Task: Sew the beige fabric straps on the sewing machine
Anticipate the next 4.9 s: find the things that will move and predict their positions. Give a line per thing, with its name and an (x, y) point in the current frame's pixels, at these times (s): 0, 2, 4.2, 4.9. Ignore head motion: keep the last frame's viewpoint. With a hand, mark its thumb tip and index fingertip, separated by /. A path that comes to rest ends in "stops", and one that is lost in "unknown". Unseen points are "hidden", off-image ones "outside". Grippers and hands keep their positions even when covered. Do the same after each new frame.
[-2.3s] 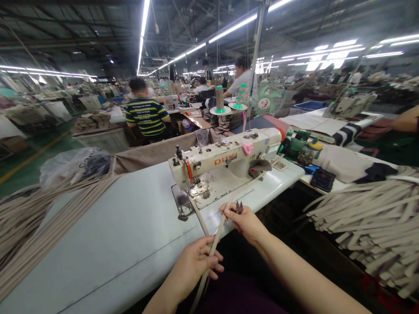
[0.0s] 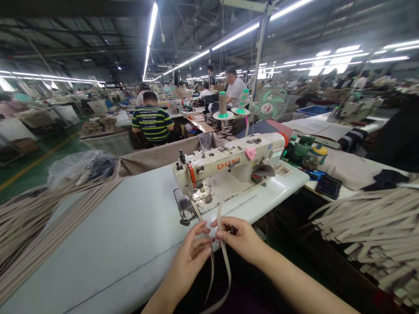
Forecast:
beige fabric strap: (226, 260) (184, 270) (175, 260) (177, 258)
black thread snips: (231, 230) (212, 257) hidden hidden
left hand: (209, 248)/(207, 226) (147, 254)/(151, 236) (162, 263)/(169, 243) (162, 261)/(170, 242)
right hand: (215, 232)/(213, 229) (199, 276)/(195, 272) unknown

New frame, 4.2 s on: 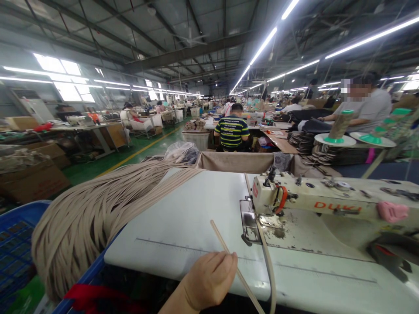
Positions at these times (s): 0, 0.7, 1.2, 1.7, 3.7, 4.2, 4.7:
beige fabric strap: (242, 279) (244, 280) (249, 275) (256, 288) (224, 271) hidden hidden
left hand: (230, 271)/(238, 256) (230, 270)/(238, 255) (215, 248)/(222, 240) (212, 248)/(221, 240) (193, 241)/(204, 235) (120, 212)/(116, 214) (144, 202)/(141, 204)

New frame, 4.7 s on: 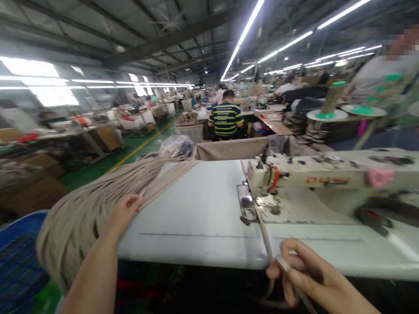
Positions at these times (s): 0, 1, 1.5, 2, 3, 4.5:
beige fabric strap: hidden (268, 279) (265, 284) (265, 285) (266, 288) (267, 288)
beige fabric strap: (164, 183) (205, 202) stops
black thread snips: hidden (293, 281) (289, 284) (289, 286) stops
left hand: (142, 198)/(141, 200) (254, 266)/(258, 268) (259, 277)/(262, 285) (259, 280)/(262, 287) (260, 283)/(263, 290) (260, 283)/(263, 291)

